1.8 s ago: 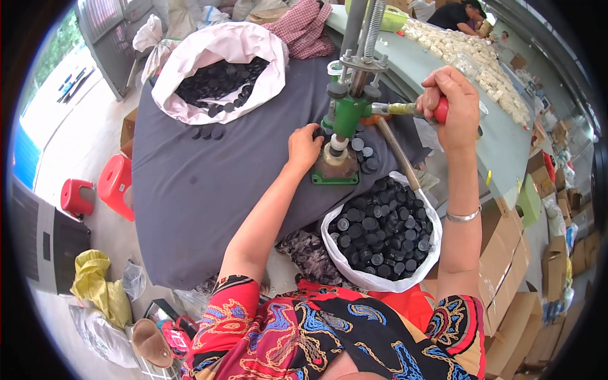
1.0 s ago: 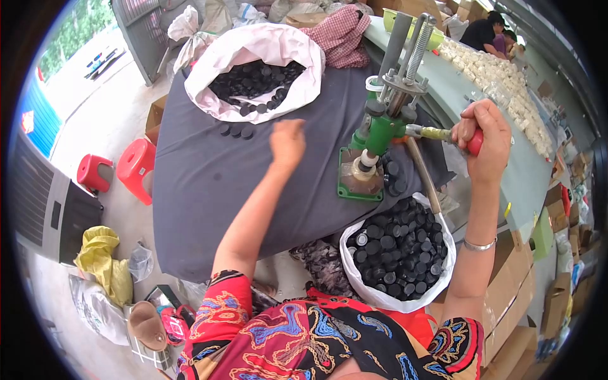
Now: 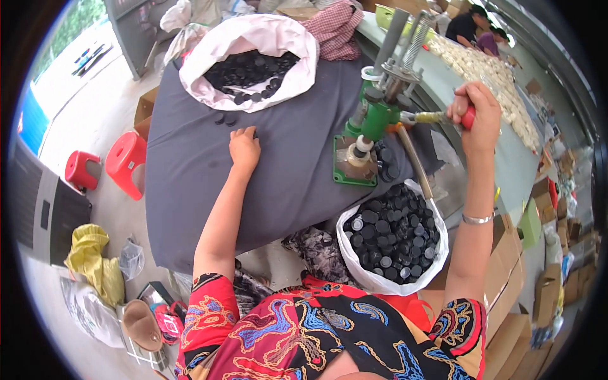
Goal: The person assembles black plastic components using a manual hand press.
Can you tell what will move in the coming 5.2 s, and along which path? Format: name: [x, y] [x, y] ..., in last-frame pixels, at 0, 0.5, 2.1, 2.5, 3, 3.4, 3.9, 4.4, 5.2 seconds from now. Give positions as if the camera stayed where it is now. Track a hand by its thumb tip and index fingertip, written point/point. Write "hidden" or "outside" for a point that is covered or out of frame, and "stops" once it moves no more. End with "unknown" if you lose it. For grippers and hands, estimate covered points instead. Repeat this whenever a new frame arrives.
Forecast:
press lever with red knob: [435, 117] [436, 115] [431, 113] [432, 112] [442, 113] [437, 112] [433, 133] [423, 144] [435, 105]
black plastic cap: [255, 135] [351, 158] hidden hidden hidden hidden hidden hidden hidden
black plastic cap: [231, 119] [231, 119] [233, 118] [230, 122] [285, 134] [356, 155] hidden hidden hidden
black plastic cap: [219, 118] [219, 118] [219, 118] [219, 118] [219, 118] [219, 118] [219, 118] [219, 118] [237, 122]
left hand: [257, 140]/[255, 128] [351, 168]/[349, 138] [234, 122]/[228, 114] [232, 125]/[227, 118] [285, 140]/[278, 126] [352, 164]/[349, 141] [358, 158]/[346, 130] [243, 127]/[236, 116] [244, 127]/[236, 117]
right hand: [470, 86]/[458, 92] [468, 81]/[456, 88] [473, 69]/[463, 79] [467, 75]/[456, 80] [467, 74]/[455, 82] [465, 72]/[454, 80] [464, 124]/[449, 131] [451, 158]/[438, 164] [462, 68]/[452, 77]

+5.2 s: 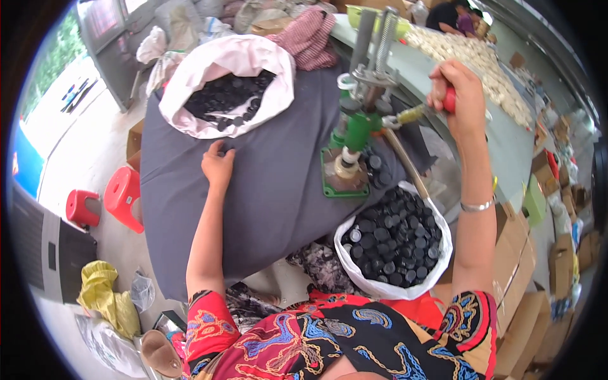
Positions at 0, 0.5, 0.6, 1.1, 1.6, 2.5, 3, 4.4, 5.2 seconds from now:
press lever with red knob: [418, 111] [419, 114] [419, 115] [416, 143] [408, 153] [418, 95] stops
black plastic cap: [224, 148] [345, 169] [346, 168] hidden hidden hidden hidden hidden hidden
left hand: [232, 152]/[223, 143] [345, 178]/[339, 155] [347, 176]/[339, 151] [349, 169]/[333, 144] [323, 183]/[314, 163] [320, 190]/[319, 181] stops
right hand: [443, 65]/[433, 76] [446, 67]/[435, 78] [447, 69]/[435, 80] [447, 140]/[433, 150] [424, 175]/[419, 177] [349, 133]/[351, 131] [358, 147]/[359, 147] [353, 151]/[351, 147] [348, 191]/[351, 180]

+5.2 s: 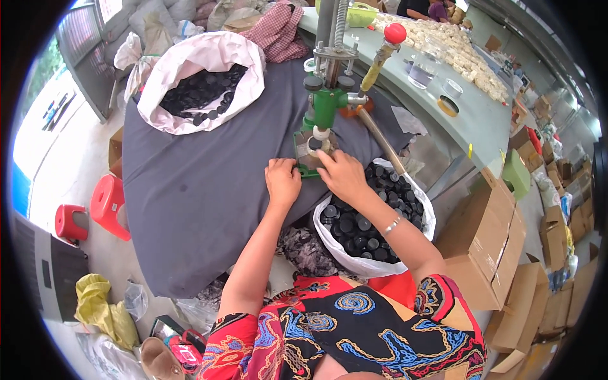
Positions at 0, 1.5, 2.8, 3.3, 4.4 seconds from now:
left hand: [293, 168]/[294, 163] [291, 169]/[292, 164] [326, 217]/[326, 223] [332, 223]/[331, 232] [317, 228]/[319, 234]
right hand: [321, 169]/[323, 158] [377, 213]/[378, 209] [428, 226]/[423, 225] [431, 216]/[428, 219] [401, 218]/[409, 204]

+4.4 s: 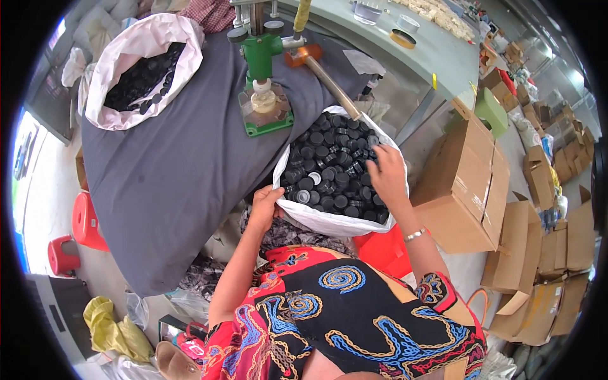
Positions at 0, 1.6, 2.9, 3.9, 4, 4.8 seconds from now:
white sack of black caps: [337, 173] [330, 123] stops
white and red sack of black discs: [143, 72] [143, 72] [148, 73] [138, 84] stops
orange mallet with wooden handle: [329, 83] [325, 67] [324, 80] stops
left hand: [281, 188]/[285, 195] [210, 192]/[213, 203] [169, 205]/[168, 213] [128, 150]/[128, 150] [129, 151]/[130, 151] [119, 102]/[112, 101]
right hand: [370, 163]/[376, 147] [340, 87]/[337, 75] [172, 79]/[182, 71] [164, 94]/[170, 93] [164, 98]/[169, 95] [163, 83]/[167, 76]

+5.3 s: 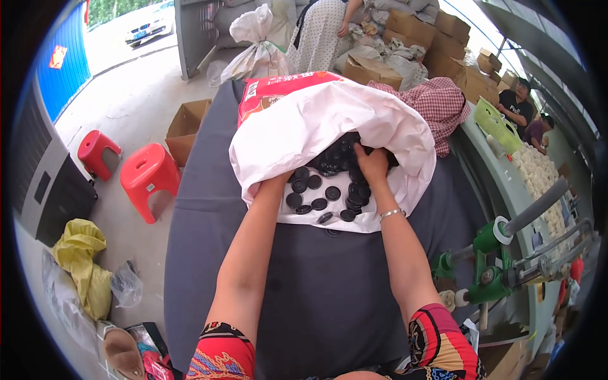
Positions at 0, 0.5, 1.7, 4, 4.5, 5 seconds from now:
white and red sack of black discs: [333, 154] [338, 153] [338, 153] [338, 153] [339, 148] [341, 138]
left hand: [300, 150]/[285, 131] [328, 160]/[316, 149] [310, 239]/[315, 211] [304, 251]/[305, 235] [295, 212]/[301, 194] [311, 228]/[313, 204]
right hand: [355, 145]/[369, 145] [337, 158]/[336, 158] [340, 213]/[347, 199] [337, 237]/[344, 222] [341, 224]/[351, 205] [371, 176]/[367, 164]

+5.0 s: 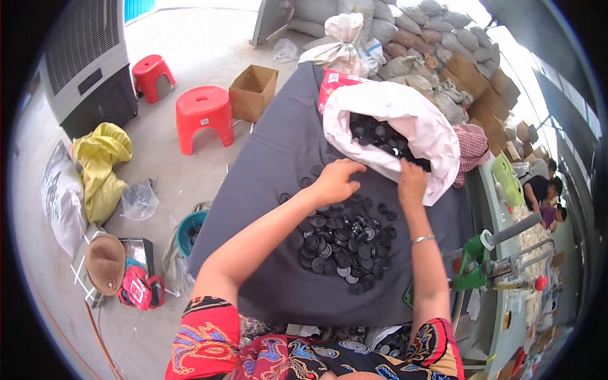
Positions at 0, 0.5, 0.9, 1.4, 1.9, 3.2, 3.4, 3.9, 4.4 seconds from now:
left hand: [356, 185]/[363, 169] [282, 197]/[287, 186] [324, 252]/[335, 239] [322, 252]/[334, 225] [294, 276]/[309, 249] [239, 238]/[234, 219] [266, 237]/[264, 222] [241, 215]/[237, 217] [226, 218]/[215, 202]
right hand: [403, 169]/[403, 160] [409, 155]/[410, 148] [350, 253]/[357, 229] [336, 237]/[342, 213] [355, 257]/[363, 229] [284, 244]/[282, 231] [286, 244]/[286, 229] [258, 206]/[259, 195] [288, 198]/[290, 186]

